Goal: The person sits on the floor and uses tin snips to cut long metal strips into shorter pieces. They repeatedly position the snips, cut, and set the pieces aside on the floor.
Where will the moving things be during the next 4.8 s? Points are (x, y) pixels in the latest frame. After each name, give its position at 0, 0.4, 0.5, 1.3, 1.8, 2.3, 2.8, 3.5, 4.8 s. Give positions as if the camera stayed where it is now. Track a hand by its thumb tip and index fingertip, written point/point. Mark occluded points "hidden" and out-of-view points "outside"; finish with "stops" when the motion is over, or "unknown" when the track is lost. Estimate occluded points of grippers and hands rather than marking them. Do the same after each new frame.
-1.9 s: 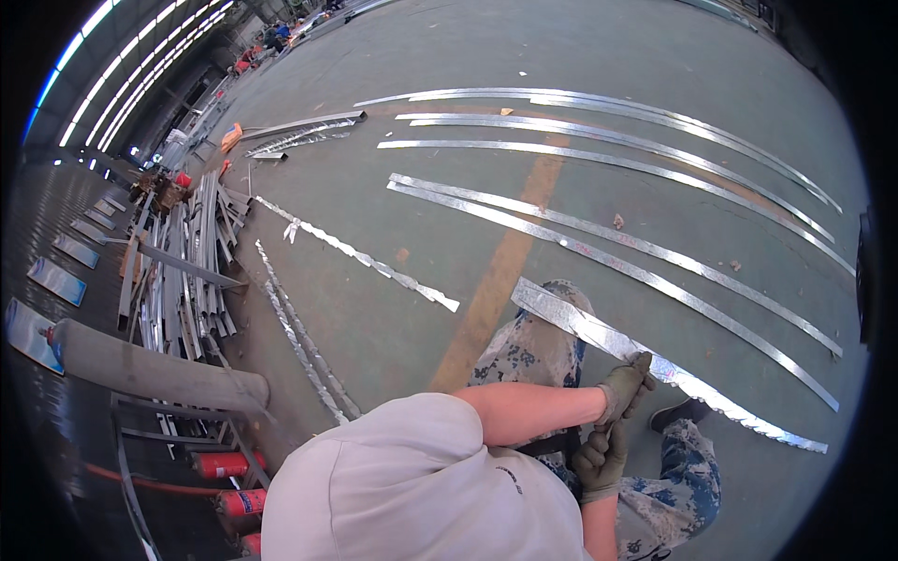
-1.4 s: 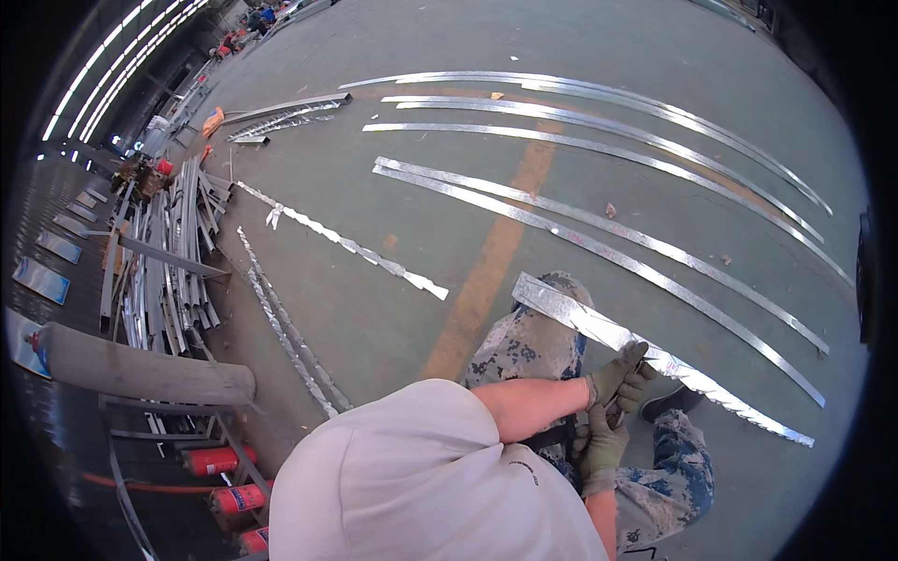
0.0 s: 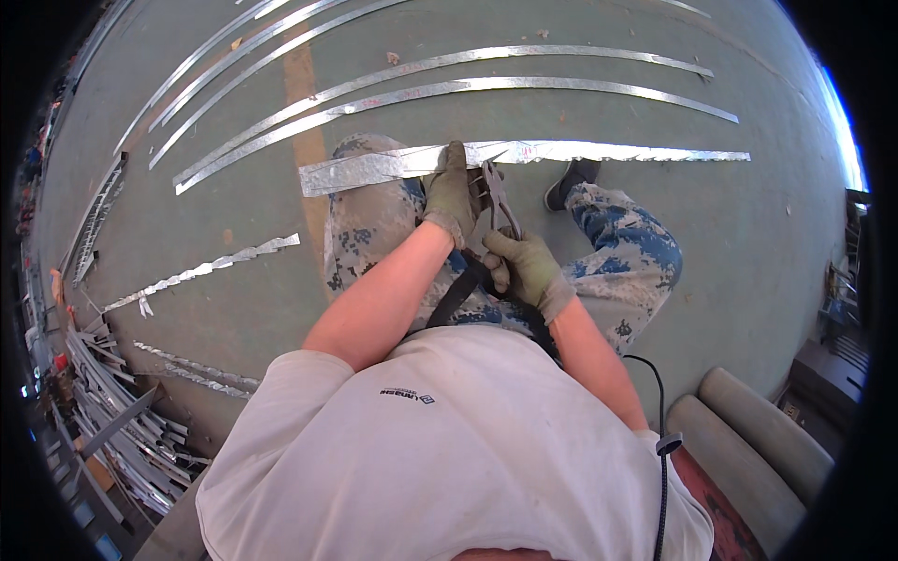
shiny metal strip with crimped edge: (528, 151) (527, 149) (529, 149) (540, 151) (536, 153) (533, 152) (535, 152) (535, 153) (549, 154)
left hand: (453, 145)/(470, 150) (460, 144)/(483, 152) (456, 145)/(475, 148) (454, 138)/(470, 136) (452, 143)/(468, 141) (458, 141)/(474, 139) (454, 141)/(468, 139) (456, 142)/(470, 140) (518, 166)/(521, 176)
right hand: (488, 234)/(487, 247) (477, 235)/(491, 242) (481, 236)/(491, 242) (499, 232)/(491, 238) (488, 232)/(483, 241) (485, 237)/(491, 233) (486, 231)/(488, 233) (491, 234)/(499, 226) (501, 234)/(503, 216)

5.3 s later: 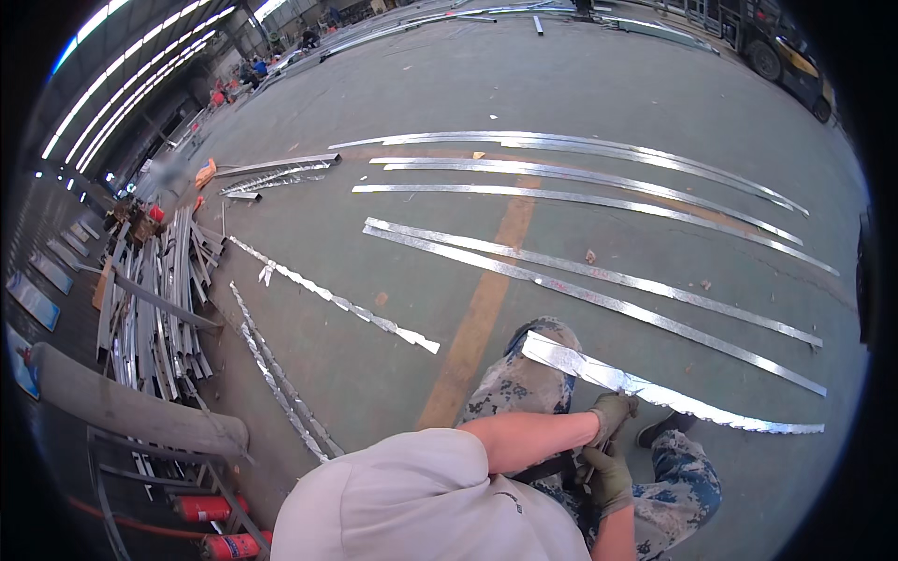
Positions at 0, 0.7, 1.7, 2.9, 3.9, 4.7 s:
steel plier-style snips: (613, 436) (611, 433) (614, 421) (612, 419) (612, 413) (606, 412)
left hand: (635, 401)/(633, 412) (639, 396)/(636, 411) (598, 349)/(603, 348) (603, 339)/(618, 350) (604, 345)/(615, 354) (608, 351)/(613, 361)

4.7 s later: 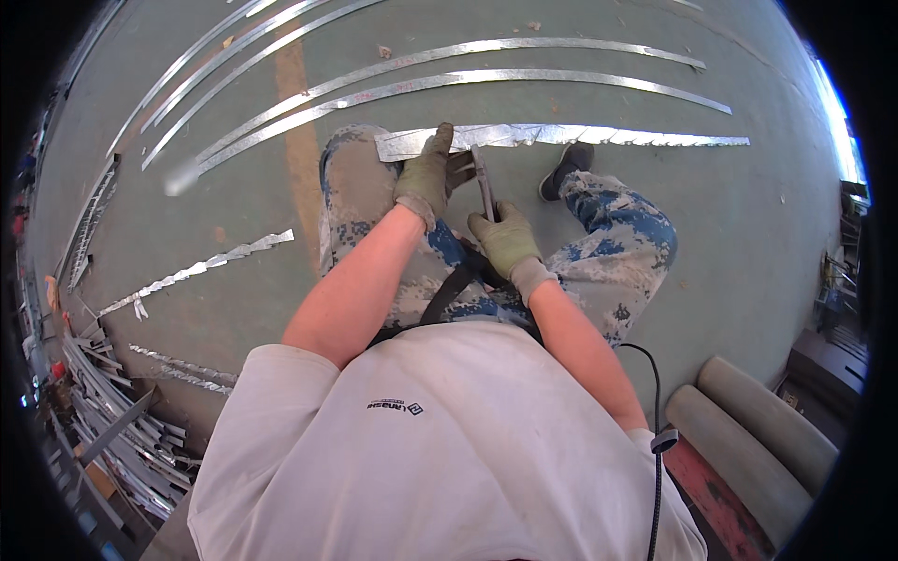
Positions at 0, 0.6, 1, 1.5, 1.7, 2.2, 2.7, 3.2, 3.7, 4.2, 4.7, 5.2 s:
shiny metal strip with crimped edge: (561, 133) (566, 135) (564, 132) (562, 130) (562, 128) (565, 140) (588, 139) (581, 131) stops
steel plier-style snips: (484, 188) (502, 199) (505, 216) (510, 214) (506, 206) (497, 197) (512, 183) (514, 183) (495, 205) (493, 195) stops
left hand: (444, 124)/(459, 132) (504, 157)/(509, 161) (506, 154)/(509, 160) (510, 156)/(517, 169) (514, 153)/(522, 168) (495, 147)/(505, 156) (450, 158)/(445, 147) (412, 109)/(443, 116) (414, 111)/(443, 118) (414, 111)/(443, 118) (414, 112)/(444, 119) (440, 123)/(445, 118)
right hand: (476, 218)/(487, 217) (484, 227)/(482, 205) (516, 214)/(500, 225) (506, 217)/(501, 230) (489, 217)/(498, 228) (483, 214)/(490, 220) (505, 212)/(509, 220) (517, 209)/(504, 222) (499, 220)/(484, 231) (495, 218)/(485, 226) (493, 215)/(484, 227) (477, 223)/(477, 229)

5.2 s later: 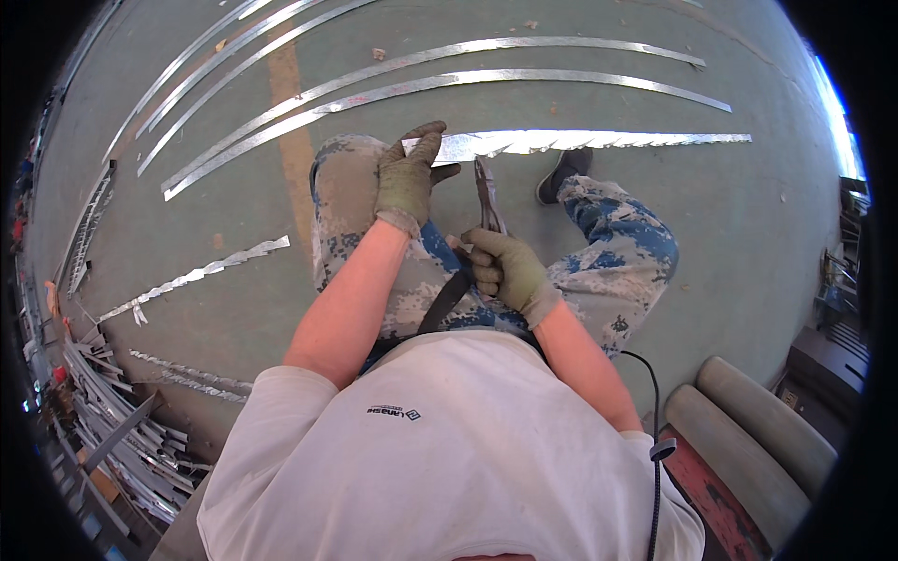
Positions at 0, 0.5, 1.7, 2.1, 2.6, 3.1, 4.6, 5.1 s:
steel plier-style snips: (487, 201) (497, 199) (490, 200) (486, 221) (492, 206) (493, 194) (467, 216) (461, 214)
left hand: (434, 132)/(439, 127) (448, 137)/(452, 133) (479, 171)/(479, 168) (493, 157)/(495, 165) (486, 149)/(494, 156) (404, 135)/(420, 144) (426, 135)/(437, 146) (428, 136)/(433, 145)
right hand: (473, 235)/(473, 241) (490, 233)/(502, 226) (475, 230)/(487, 235) (472, 245)/(471, 240) (495, 235)/(480, 239) (487, 231)/(486, 248) (473, 245)/(459, 249) (462, 242)/(453, 247)

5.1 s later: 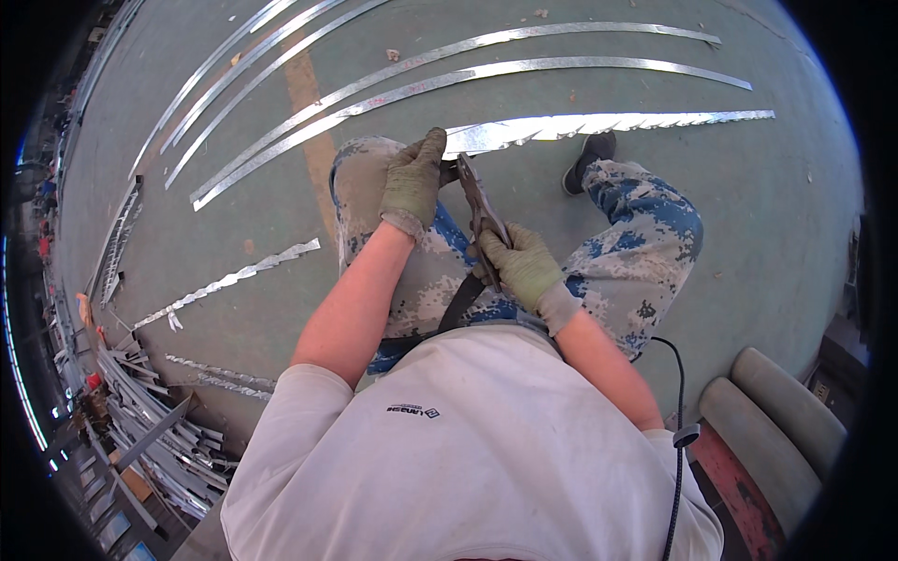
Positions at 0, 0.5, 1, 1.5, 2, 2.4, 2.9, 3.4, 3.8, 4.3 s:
shiny metal strip with crimped edge: (584, 123) (588, 123) (589, 121) (592, 125) (592, 128) (598, 128) (598, 129) (599, 128) (620, 134) (616, 142)
steel plier-style snips: (478, 205) (477, 202) (477, 200) (478, 203) (481, 210) (495, 204) (491, 210) (493, 197) (497, 171) (514, 190)
left hand: (439, 130)/(447, 139) (431, 128)/(446, 141) (416, 122)/(446, 134) (438, 124)/(449, 141) (457, 135)/(456, 152) (470, 129)/(466, 144) (465, 125)/(466, 139) (470, 129)/(465, 142) (478, 116)/(473, 129) (470, 118)/(470, 139)
right hand: (481, 232)/(473, 238) (477, 233)/(471, 237) (475, 229)/(469, 236) (469, 237)/(475, 244) (473, 247)/(476, 250) (490, 236)/(504, 231) (478, 246)/(477, 250) (502, 239)/(517, 224) (523, 217)/(527, 207) (540, 221)/(549, 200)

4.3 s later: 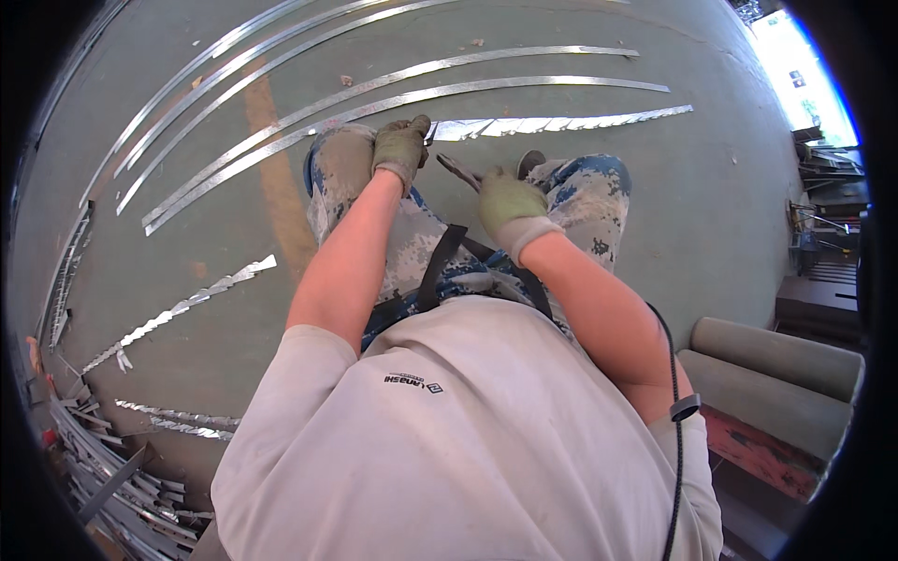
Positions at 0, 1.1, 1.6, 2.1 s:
shiny metal strip with crimped edge: (547, 125) (565, 126) (570, 113) (556, 71)
steel plier-style snips: (466, 174) (524, 165) (540, 148) (556, 120)
left hand: (427, 116)/(426, 135) (425, 131)/(420, 156) (424, 124)/(420, 142) (329, 73)/(323, 77)
right hand: (492, 195)/(496, 181) (513, 148)/(506, 150) (528, 137)/(521, 138) (536, 123)/(529, 120)

